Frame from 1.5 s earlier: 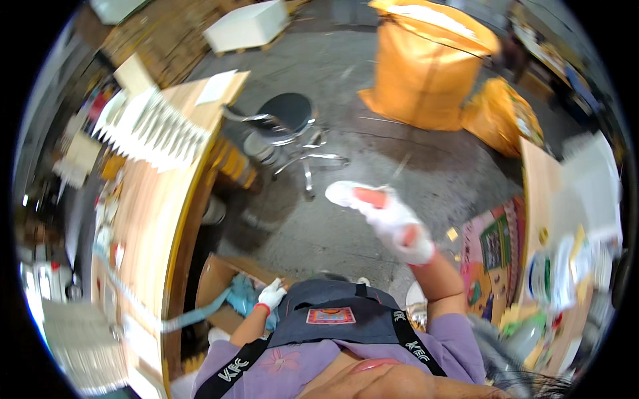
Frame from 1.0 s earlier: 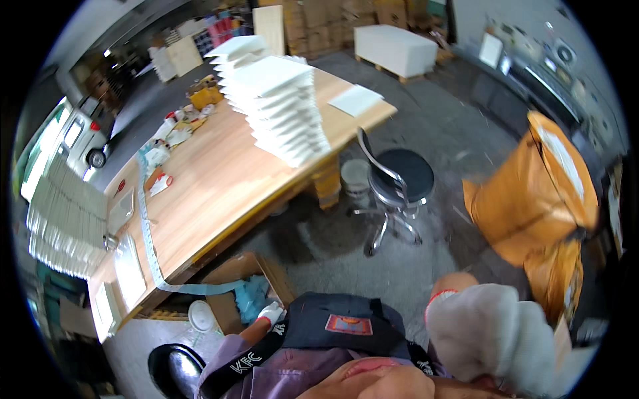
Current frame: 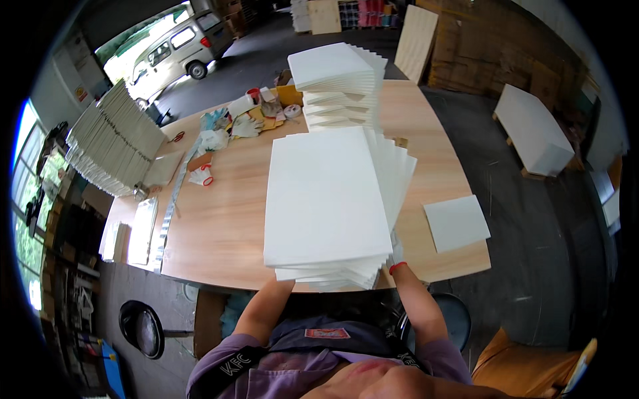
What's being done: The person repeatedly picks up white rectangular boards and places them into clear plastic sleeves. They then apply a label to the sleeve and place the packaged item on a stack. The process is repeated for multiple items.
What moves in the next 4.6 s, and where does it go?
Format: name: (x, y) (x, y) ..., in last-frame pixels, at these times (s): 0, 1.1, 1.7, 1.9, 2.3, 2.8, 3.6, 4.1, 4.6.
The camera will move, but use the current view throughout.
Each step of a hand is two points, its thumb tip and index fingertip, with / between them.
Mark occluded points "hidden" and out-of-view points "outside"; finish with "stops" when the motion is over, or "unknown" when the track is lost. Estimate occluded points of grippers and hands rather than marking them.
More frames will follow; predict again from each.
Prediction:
staggered stack of white boards: (329, 204) (275, 217) (195, 222) (182, 222) (159, 223) (143, 233) stops
staggered stack of white boards: (337, 85) (337, 85) (337, 85) (337, 85) (337, 85) (337, 85) (337, 85) (333, 108) (329, 110)
left hand: (300, 239)/(310, 237) (262, 244)/(269, 240) (209, 246)/(215, 242) (202, 258)/(205, 253) (169, 260)/(171, 254) (162, 290)/(163, 286) (287, 185)/(292, 185) (306, 169)/(312, 169) (310, 150)/(315, 150)
right hand: (389, 225)/(383, 222) (337, 283)/(341, 274) (277, 286)/(278, 278) (234, 271)/(237, 267) (205, 246)/(206, 248) (223, 239)/(221, 239) (403, 179)/(399, 178) (379, 148)/(386, 151) (384, 137)/(386, 146)

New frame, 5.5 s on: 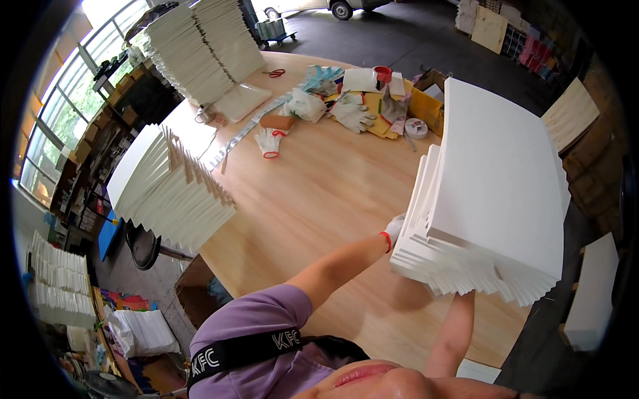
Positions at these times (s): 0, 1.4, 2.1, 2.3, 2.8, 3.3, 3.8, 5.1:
staggered stack of white boards: (484, 199) (290, 240) (205, 231) (207, 233) (215, 238) (218, 229) (215, 233) (201, 236)
left hand: (416, 217)/(422, 215) (304, 240)/(313, 235) (261, 229)/(271, 226) (252, 228)/(263, 226) (240, 238)/(253, 236) (244, 238)/(255, 236) (242, 237)/(253, 236) (243, 374)/(249, 374)
right hand: (473, 254)/(473, 257) (318, 292)/(326, 285) (264, 321)/(269, 314) (268, 295)/(272, 289) (293, 268)/(295, 263) (291, 261)/(292, 255) (302, 268)/(304, 261) (244, 347)/(245, 346)

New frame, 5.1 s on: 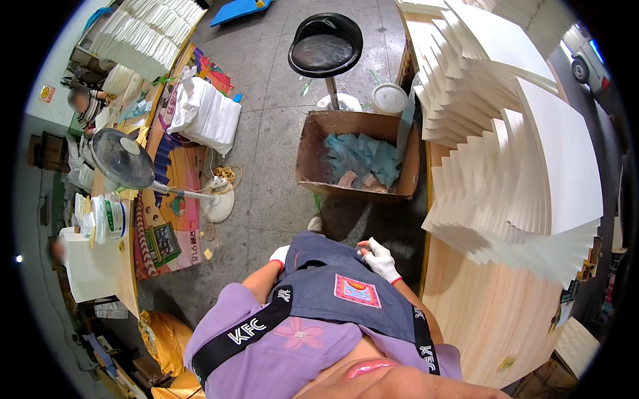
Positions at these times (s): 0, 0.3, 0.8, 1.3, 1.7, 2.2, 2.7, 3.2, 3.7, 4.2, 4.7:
black bar stool with low back: (326, 46) (326, 46) (326, 46) (326, 46) (319, 44) (331, 48) (341, 50) (326, 28) (325, 25) (325, 27) (350, 3)
small stack of sleeved, labelled boards: (421, 6) (421, 6) (421, 6) (421, 6) (421, 6) (421, 6) (421, 6) (421, 6) (421, 6) (421, 19) (420, 11)
left hand: (297, 249)/(299, 250) (274, 245)/(275, 247) (228, 244)/(231, 246) (230, 209)/(231, 211) (207, 80)/(214, 82) outside outside outside outside (419, 8)/(425, 14) (416, 8)/(423, 11)
right hand: (362, 251)/(360, 248) (330, 235)/(330, 234) (258, 201)/(258, 194) (262, 146)/(264, 143) (297, 76)/(303, 71) (333, 34)/(351, 41) (376, 33)/(384, 54) (343, 47)/(354, 51) (329, 43)/(336, 51) (337, 50)/(339, 54) (422, 20)/(427, 36)

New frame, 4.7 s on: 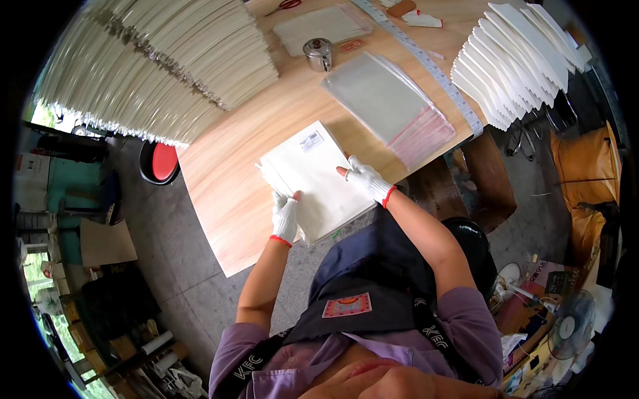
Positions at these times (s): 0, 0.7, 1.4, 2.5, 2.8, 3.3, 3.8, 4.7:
left hand: (298, 194)/(290, 184) (286, 217)/(274, 206) (264, 218)/(252, 201) (388, 189)/(379, 158) (398, 229)/(391, 215) (373, 225)/(365, 219) (417, 263)/(417, 256) (374, 252)/(371, 250)
right hand: (339, 170)/(347, 159) (347, 178)/(353, 164) (402, 261)/(406, 262) (451, 223)/(452, 216) (457, 200)/(454, 191) (437, 192)/(431, 183) (447, 193)/(441, 187) (460, 210)/(458, 207)

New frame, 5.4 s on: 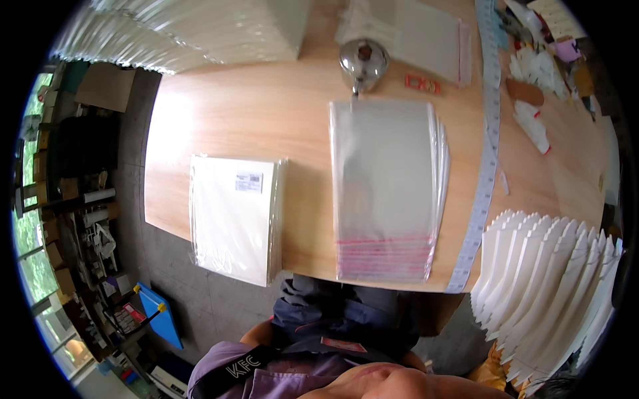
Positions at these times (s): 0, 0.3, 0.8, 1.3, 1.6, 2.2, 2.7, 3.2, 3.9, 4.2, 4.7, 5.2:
white rectangular board: (578, 329) (578, 329) (578, 329) (578, 329) (580, 325) (573, 325) (568, 322) (590, 289) (396, 309) (382, 298) (378, 299) (394, 272)
clear plastic sleeve: hidden hidden hidden (390, 197) (390, 197) (390, 197) (390, 197) (390, 197) (386, 196) (392, 196) (388, 197) (384, 212)
left hand: (305, 303)/(306, 300) (305, 292)/(306, 289) (274, 261)/(274, 256) (307, 293)/(313, 291) (309, 304)/(314, 304) (345, 307)/(352, 300) (321, 295)/(327, 279) (374, 335)/(382, 332) (352, 245)/(362, 233) (354, 245)/(361, 233) (343, 246)/(352, 236) (340, 254)/(351, 255)
right hand: (403, 300)/(403, 300) (403, 288)/(402, 289) (416, 288)/(415, 289) (548, 352)/(543, 343) (564, 349)/(555, 346) (564, 353)/(564, 336) (571, 344)/(571, 335) (578, 350)/(583, 340) (440, 335)/(443, 316) (430, 320)/(430, 303) (426, 319)/(427, 304) (422, 307)/(421, 298)

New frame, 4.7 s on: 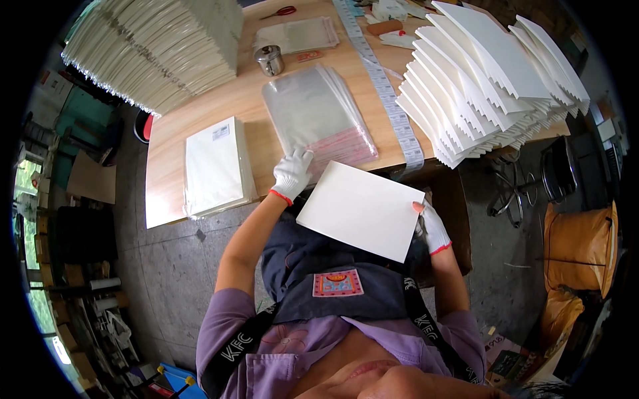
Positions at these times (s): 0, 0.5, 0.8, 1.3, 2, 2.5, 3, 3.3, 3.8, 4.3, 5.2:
white rectangular board: (360, 210) (360, 179) (352, 184) (346, 173) (337, 146) (333, 148) (330, 152) (332, 153) (330, 154) stops
clear plastic sleeve: (318, 120) (313, 118) (317, 123) (326, 140) (331, 142) (331, 145) (328, 151) (331, 155) (328, 150) (326, 155) (326, 155)
long strip of labels: (381, 85) (381, 85) (381, 85) (381, 85) (381, 85) (381, 85) (381, 85) (381, 85) (381, 85) (390, 99) (406, 124)
left hand: (305, 172)/(307, 158) (298, 163)/(305, 156) (315, 177)/(295, 166) (342, 211)/(346, 208) (322, 205)/(325, 207) (311, 206)/(316, 209) (305, 209)/(309, 212) (297, 210)/(297, 203) (308, 212)/(311, 209) (287, 199)/(281, 195) (413, 189)/(413, 192)
right hand: (414, 201)/(408, 193) (405, 197)/(399, 190) (401, 203)/(395, 198) (379, 208)/(374, 203) (326, 186)/(322, 181) (321, 208)/(325, 199) (398, 177)/(394, 177) (433, 236)/(435, 231) (370, 190)/(373, 187) (399, 179)/(398, 183) (430, 202)/(435, 196)

